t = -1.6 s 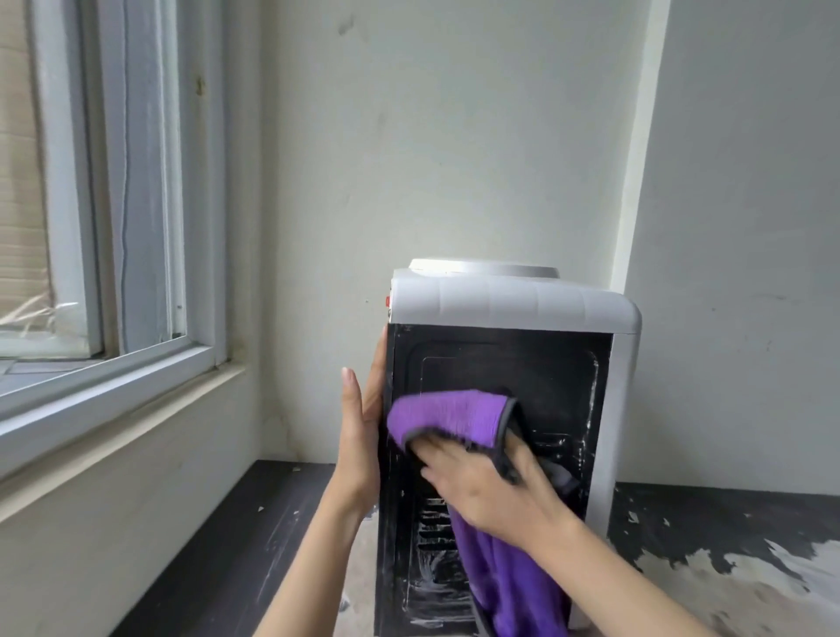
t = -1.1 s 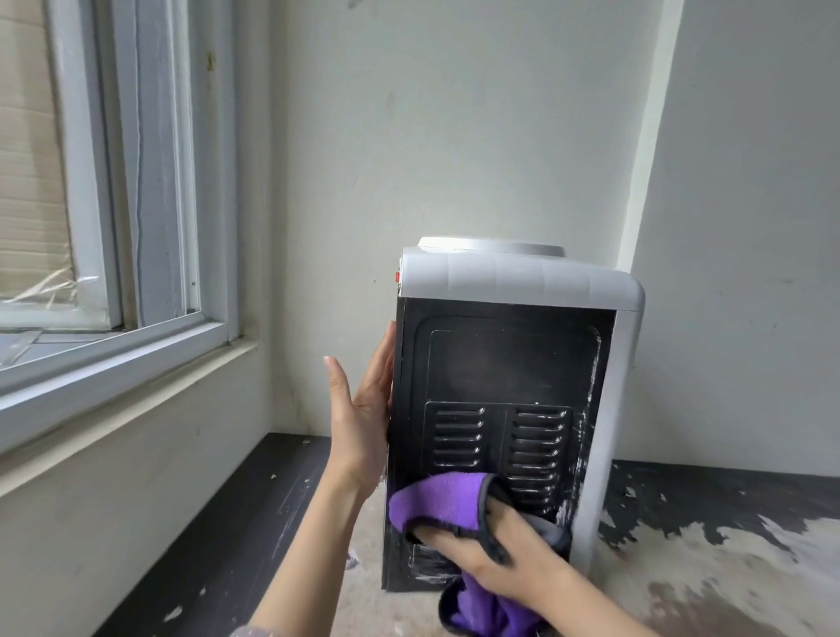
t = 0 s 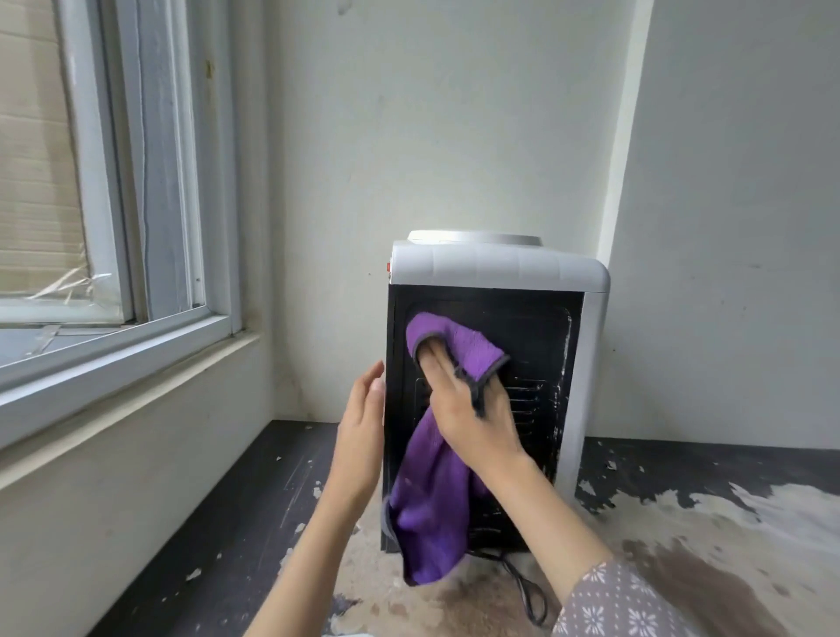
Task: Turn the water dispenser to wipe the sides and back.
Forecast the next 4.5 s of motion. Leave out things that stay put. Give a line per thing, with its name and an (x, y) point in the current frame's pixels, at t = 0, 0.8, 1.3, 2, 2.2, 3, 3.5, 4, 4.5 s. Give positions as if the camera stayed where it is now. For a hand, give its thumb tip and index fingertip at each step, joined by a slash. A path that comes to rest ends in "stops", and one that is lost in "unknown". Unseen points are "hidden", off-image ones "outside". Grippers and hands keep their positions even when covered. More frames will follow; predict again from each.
purple and gray cleaning cloth: (442, 444) (457, 422) (471, 467) (547, 435) (602, 428) (575, 458) (543, 431) (551, 416) (546, 513)
left hand: (387, 382)/(391, 360) (392, 376)/(398, 353) (403, 392)/(390, 366) (455, 412)/(448, 345) (465, 420)/(461, 358) (465, 421)/(460, 364) (461, 420)/(458, 364) (456, 417)/(452, 364) (452, 421)/(450, 363)
right hand: (431, 369)/(422, 347) (452, 333)/(420, 313) (464, 386)/(429, 363) (565, 369)/(560, 324) (599, 365)/(577, 325) (540, 394)/(556, 361) (550, 360)/(566, 329) (520, 353)/(552, 319) (531, 541)/(529, 472)

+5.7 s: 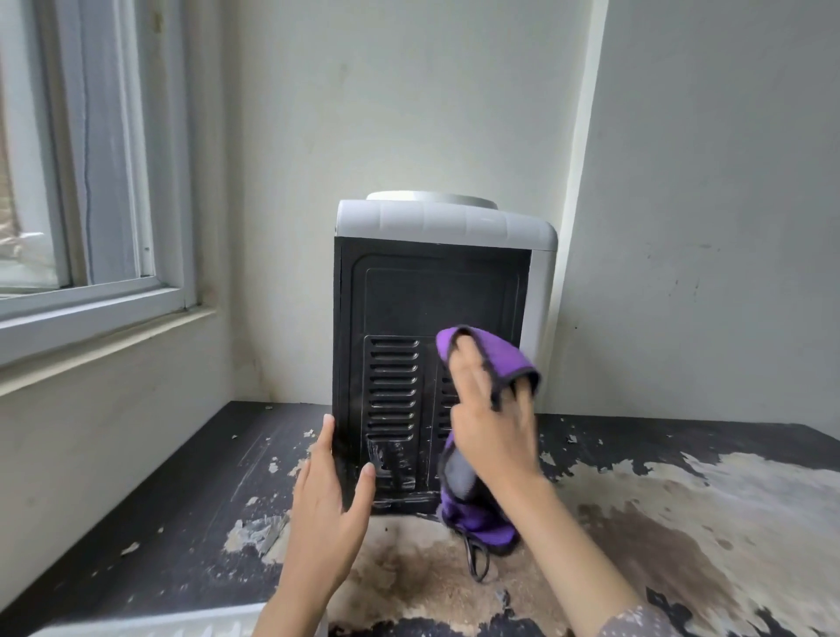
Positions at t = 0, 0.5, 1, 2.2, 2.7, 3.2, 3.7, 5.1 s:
purple and gray cleaning cloth: (483, 433) (487, 443) (475, 429) (410, 448) (369, 503) (443, 526) (471, 513) (445, 504)
left hand: (370, 469)/(331, 410) (366, 465)/(328, 409) (363, 459)/(333, 409) (293, 444)/(317, 419) (274, 454)/(300, 438) (297, 453)/(320, 439) (323, 453)/(328, 436) (322, 458)/(337, 437)
right hand: (463, 403)/(458, 338) (477, 407)/(469, 344) (453, 372)/(446, 316) (399, 406)/(364, 364) (377, 509)/(347, 509) (463, 496)/(426, 484) (507, 501)/(521, 490) (433, 496)/(421, 498)

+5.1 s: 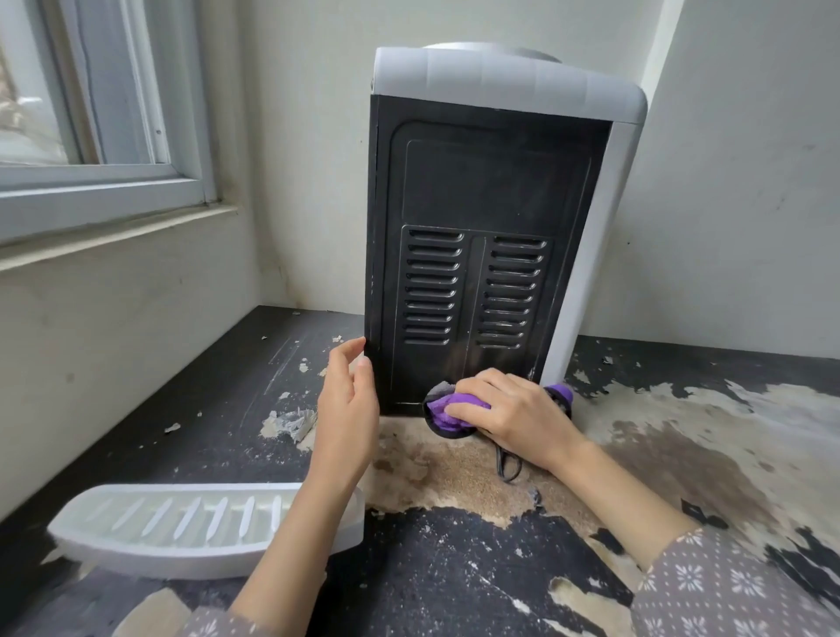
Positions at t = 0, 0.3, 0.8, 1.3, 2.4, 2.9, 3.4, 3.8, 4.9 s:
purple and gray cleaning cloth: (479, 411) (447, 391) (497, 416) (487, 381) (455, 374) (443, 413) (543, 425) (542, 411) (588, 318)
left hand: (357, 356)/(372, 338) (336, 353)/(368, 338) (336, 353)/(368, 338) (338, 354)/(369, 338) (335, 351)/(373, 337) (319, 352)/(366, 346) (347, 355)/(368, 341) stops
right hand: (467, 403)/(454, 404) (393, 378)/(376, 387) (492, 415)/(470, 412) (475, 350)/(466, 353) (437, 358)/(414, 358) (393, 404)/(396, 419) (552, 430)/(530, 407) (543, 423)/(531, 390) (571, 281)/(574, 246)

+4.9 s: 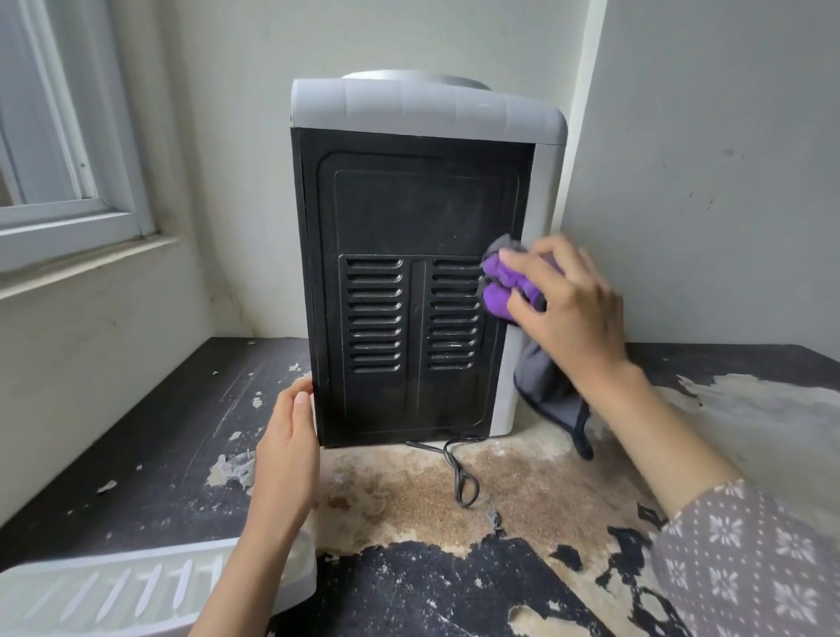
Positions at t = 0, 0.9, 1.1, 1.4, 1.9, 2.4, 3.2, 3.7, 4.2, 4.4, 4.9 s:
purple and gray cleaning cloth: (532, 331) (500, 410) (459, 369) (445, 360) (441, 358) (480, 306) (443, 271) (423, 311) (417, 377) (437, 395) (483, 364)
left hand: (297, 391)/(316, 371) (452, 360)/(464, 323) (469, 322)/(472, 280) (393, 310)/(432, 293) (370, 300)/(400, 284) (388, 270)/(424, 249) (237, 229)/(279, 211) (211, 225)/(282, 215) (207, 238)/(278, 232) (234, 239)/(291, 235) (300, 256)/(313, 243)
right hand: (513, 295)/(512, 261) (477, 313)/(478, 325) (471, 242)/(449, 296) (431, 297)/(453, 309) (471, 306)/(503, 325) (430, 256)/(507, 190) (376, 226)/(377, 160) (409, 292)/(342, 264) (361, 380)/(331, 386) (386, 403)/(347, 407) (465, 300)/(486, 264)

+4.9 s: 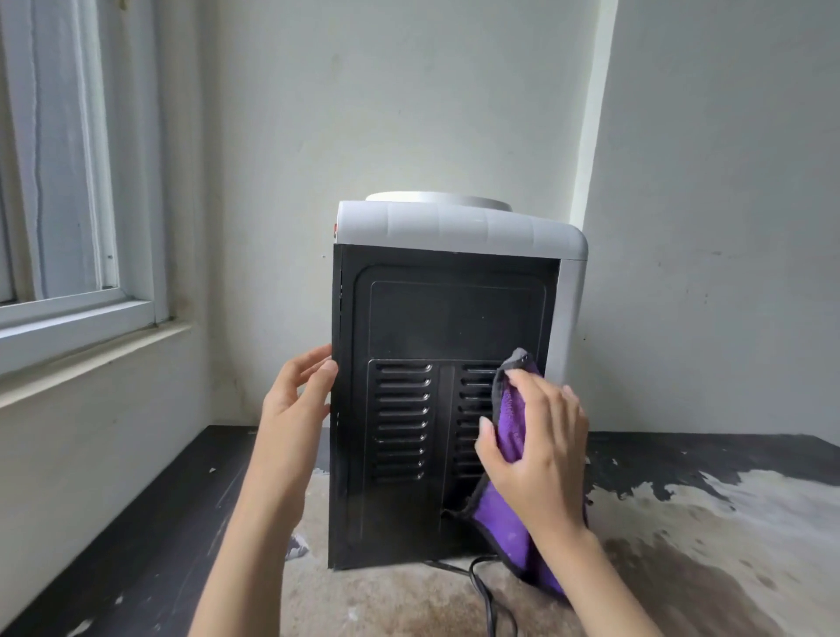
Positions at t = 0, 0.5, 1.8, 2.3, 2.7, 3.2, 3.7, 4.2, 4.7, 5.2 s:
purple and gray cleaning cloth: (518, 479) (515, 497) (531, 517) (522, 518) (519, 528) (517, 538) (527, 547) (527, 554) (515, 565) (518, 571)
left hand: (330, 363)/(343, 348) (325, 366)/(343, 350) (321, 371)/(344, 352) (321, 373)/(344, 352) (322, 373)/(345, 354) (324, 371)/(346, 354) (339, 369)/(339, 349) (340, 383)/(330, 377) (334, 390)/(334, 405) (338, 437)/(333, 438)
right hand: (495, 407)/(516, 370) (510, 398)/(493, 371) (526, 392)/(517, 378) (513, 395)/(505, 381) (505, 405)/(497, 396) (505, 417)/(496, 406) (513, 429)/(505, 415) (498, 444)/(494, 435) (469, 461)/(466, 455) (489, 475)/(488, 468)

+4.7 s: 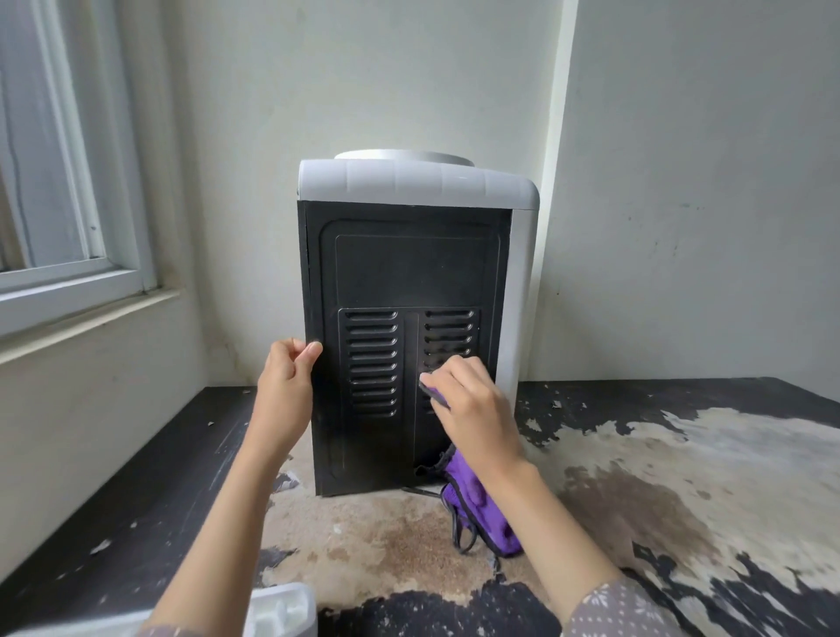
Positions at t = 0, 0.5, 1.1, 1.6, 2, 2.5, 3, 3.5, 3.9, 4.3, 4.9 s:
purple and gray cleaning cloth: (475, 483) (479, 488) (489, 488) (480, 491) (474, 496) (477, 498) (474, 495) (470, 479) (474, 480) (464, 485) (450, 489)
left hand: (310, 339)/(311, 353) (317, 381)/(313, 384) (313, 428)/(313, 435) (315, 432)/(312, 435) (314, 433)/(311, 436) (312, 438)/(311, 439) (308, 444)/(310, 438) (302, 457)/(313, 437) (310, 447)/(311, 436) stops
right hand: (437, 400)/(433, 393) (456, 412)/(453, 404) (479, 414)/(477, 407) (450, 420)/(450, 414) (447, 434)/(447, 428) (445, 432)/(445, 426) (423, 424)/(424, 416) (365, 429)/(364, 428) (364, 435)/(363, 428) (392, 414)/(389, 407) (397, 416)/(397, 412)

